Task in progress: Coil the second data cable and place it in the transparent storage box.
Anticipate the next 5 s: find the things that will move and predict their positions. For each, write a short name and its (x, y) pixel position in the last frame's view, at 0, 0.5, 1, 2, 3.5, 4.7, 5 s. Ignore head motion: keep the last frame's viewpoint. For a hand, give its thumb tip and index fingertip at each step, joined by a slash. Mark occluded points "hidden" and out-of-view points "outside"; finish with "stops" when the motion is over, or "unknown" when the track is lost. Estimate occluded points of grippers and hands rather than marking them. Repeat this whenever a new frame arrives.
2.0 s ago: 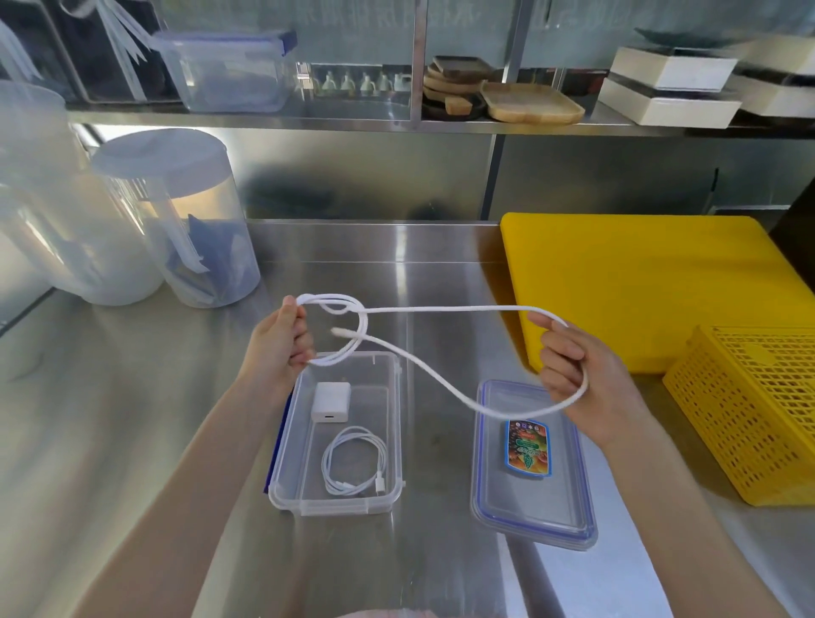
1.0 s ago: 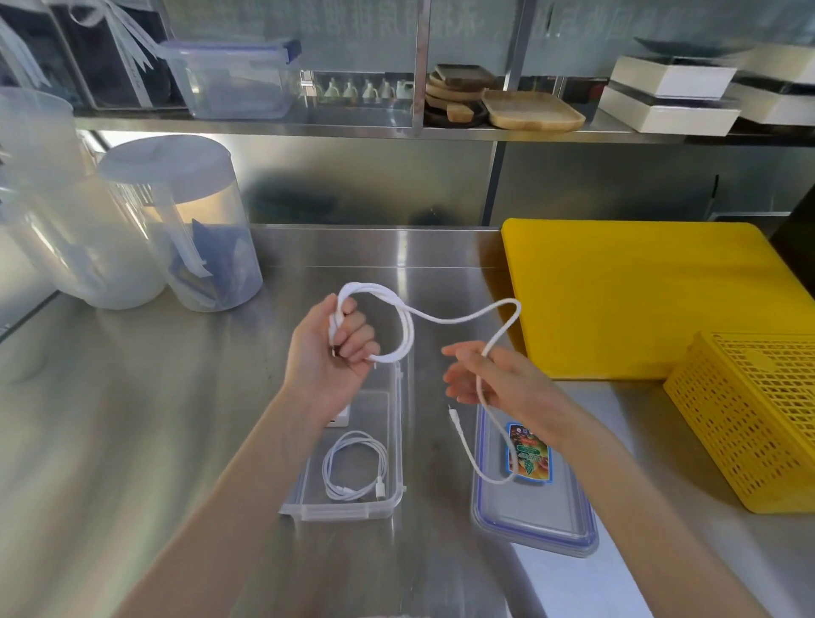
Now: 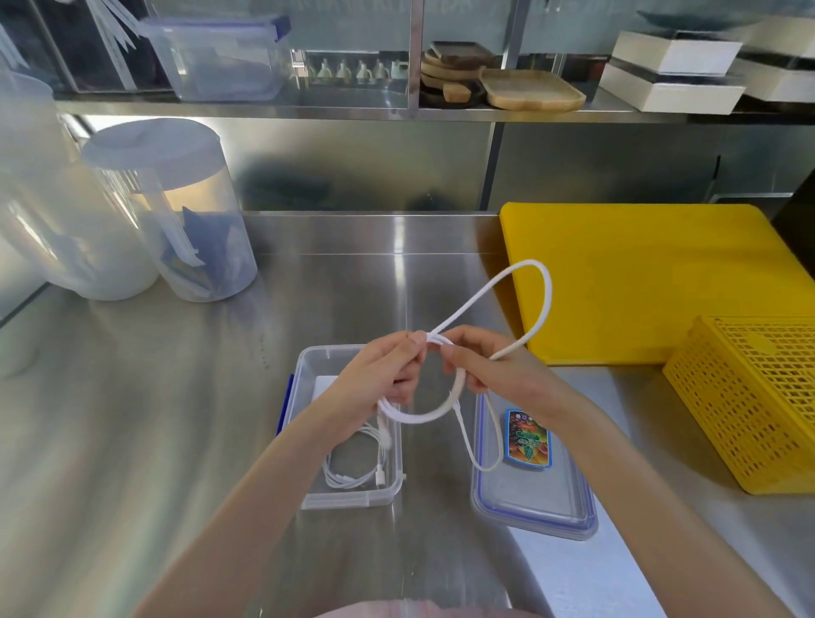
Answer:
thick white data cable: (443, 342) (439, 336) (446, 339) (434, 326) (427, 316) (442, 361) (443, 359)
left hand: (419, 332)/(418, 363) (385, 310)/(390, 337) (398, 323)/(408, 348) (373, 300)/(380, 325) (369, 305)/(372, 308) (418, 349)/(441, 344) (428, 348)/(441, 345)
right hand: (438, 339)/(422, 345) (466, 327)/(452, 363) (439, 346)/(432, 343) (461, 346)/(440, 350) (465, 343)/(444, 351) (444, 364)/(443, 375) (443, 359)/(441, 369)

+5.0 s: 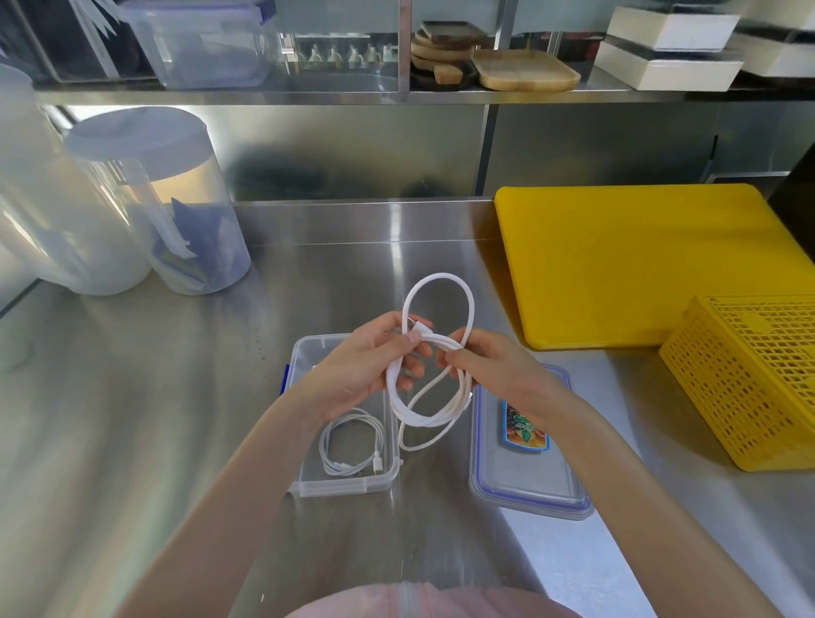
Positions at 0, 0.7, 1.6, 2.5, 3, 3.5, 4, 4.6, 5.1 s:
thick white data cable: (437, 344) (430, 329) (400, 314) (445, 356) (443, 335) (431, 326) (426, 325) (404, 320) (427, 307)
left hand: (421, 333)/(435, 330) (401, 320)/(407, 319) (336, 292)/(345, 289) (434, 347)/(429, 372) (415, 311)/(412, 337) (406, 316)/(402, 342) (398, 310)/(392, 326) (343, 290)/(348, 317) (355, 288)/(371, 310)
right hand: (436, 344)/(434, 354) (431, 360)/(428, 339) (510, 308)/(491, 306) (501, 281)/(477, 269) (458, 320)/(439, 330) (440, 343)/(426, 330) (440, 363)/(433, 333) (500, 322)/(476, 320) (459, 317)/(427, 340)

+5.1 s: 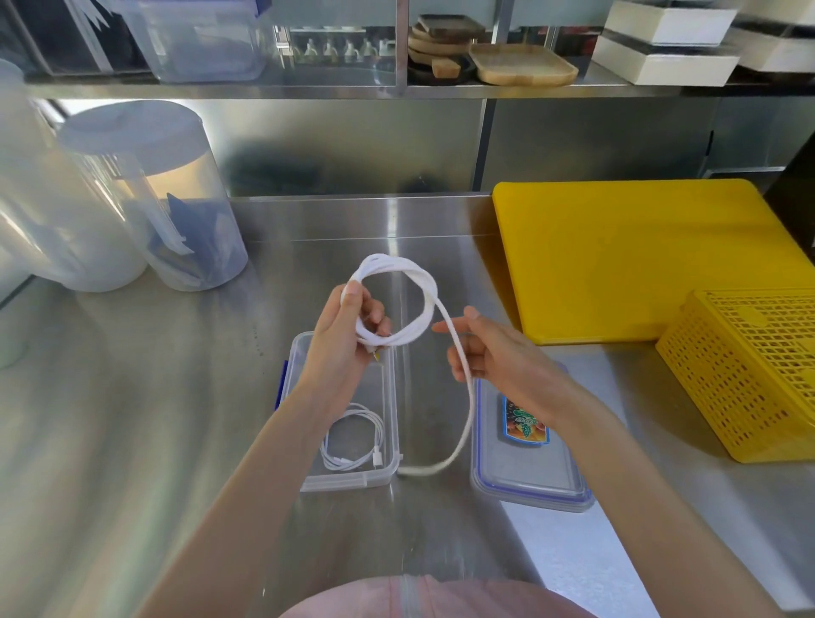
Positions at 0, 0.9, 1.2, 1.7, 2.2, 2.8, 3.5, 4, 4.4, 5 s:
thick white data cable: (427, 301) (429, 382) (426, 347) (434, 350) (431, 342) (416, 332) (419, 332) (427, 382) (428, 395) (421, 363)
left hand: (354, 282)/(370, 304) (417, 322)/(413, 359) (384, 296)/(384, 332) (407, 310)/(407, 345) (403, 309)/(406, 343) (356, 288)/(367, 320) (390, 323)/(396, 331) (412, 336)/(440, 359) (430, 343)/(435, 376) (394, 313)/(391, 346)
right hand: (459, 311)/(427, 334) (429, 358)/(426, 372) (437, 366)/(442, 378) (452, 326)/(434, 341) (432, 349)/(421, 342) (470, 333)/(448, 337) (454, 331)/(439, 353) (444, 347)/(440, 357) (424, 366)/(428, 361) (457, 334)/(446, 349)

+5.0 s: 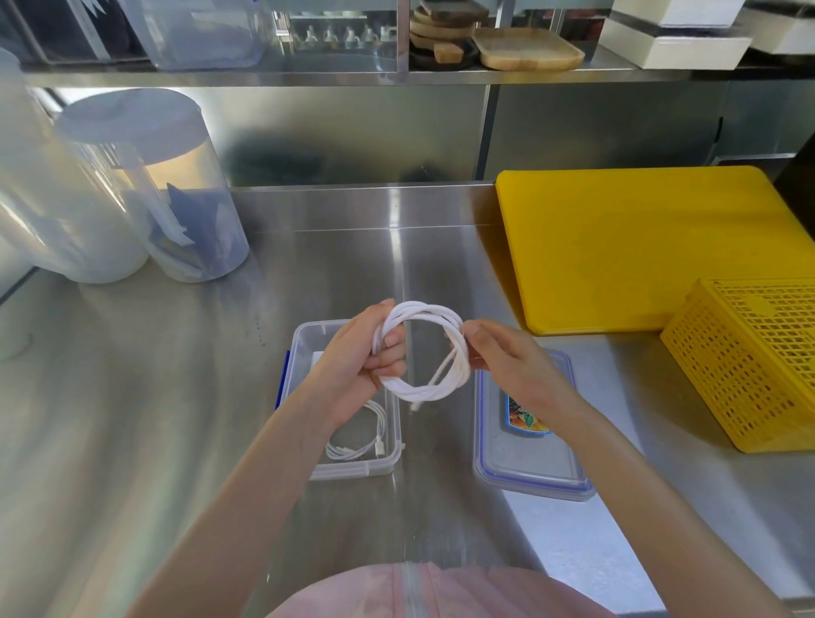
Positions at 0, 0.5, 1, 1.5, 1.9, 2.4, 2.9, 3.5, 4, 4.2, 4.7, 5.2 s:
thick white data cable: (423, 353) (432, 349) (421, 341) (412, 335) (428, 328) (439, 334) (441, 334) (422, 341) (364, 384) (347, 399) (348, 423) (351, 422)
left hand: (396, 303)/(393, 335) (401, 306)/(409, 333) (385, 299)/(392, 322) (376, 291)/(386, 309) (386, 295)/(399, 308) (406, 328)/(408, 312) (409, 326)/(417, 310) (393, 325)/(405, 318) (332, 367)/(334, 359) (319, 387)/(315, 379) (313, 401)/(311, 389) (336, 391)/(337, 385)
right hand: (460, 324)/(448, 339) (452, 336)/(440, 338) (444, 354)/(441, 332) (447, 349)/(440, 356) (449, 333)/(449, 325) (458, 339)/(454, 337) (460, 328)/(446, 319) (438, 338)/(428, 339) (393, 372)/(383, 353) (375, 387)/(364, 368) (383, 403)/(371, 389) (369, 398)/(359, 379)

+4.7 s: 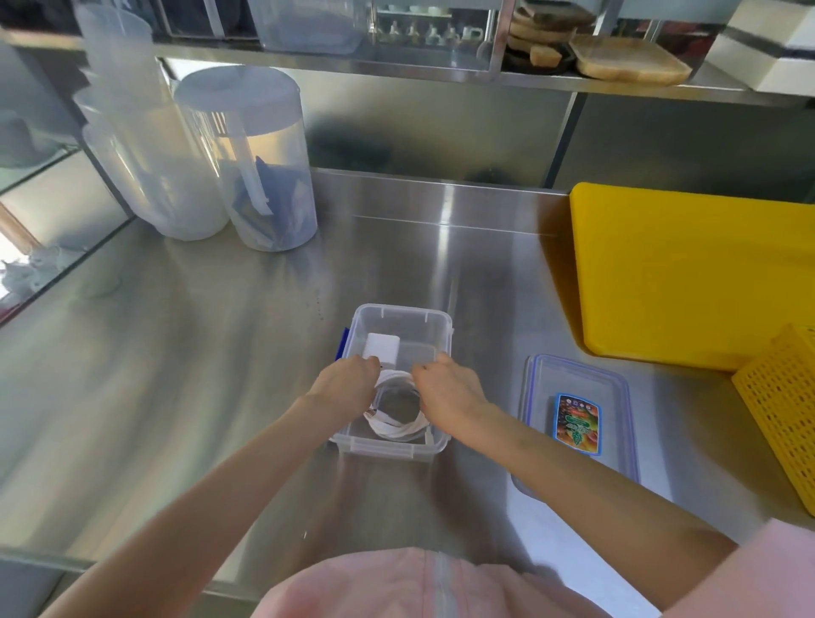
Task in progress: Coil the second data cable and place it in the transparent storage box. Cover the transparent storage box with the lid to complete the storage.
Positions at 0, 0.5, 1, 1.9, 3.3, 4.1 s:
clear blue-rimmed lid with sticker: (578, 429) (578, 429) (578, 429) (584, 420) (390, 369) (392, 370)
left hand: (366, 379)/(364, 367) (389, 373)/(389, 368) (501, 372)/(505, 343) (532, 417)/(522, 380) (335, 384)/(338, 354) (345, 385)/(338, 388)
right hand: (432, 392)/(422, 377) (421, 385)/(412, 365) (570, 412)/(571, 377) (608, 449)/(608, 420) (434, 394)/(432, 367) (433, 395)/(433, 368)

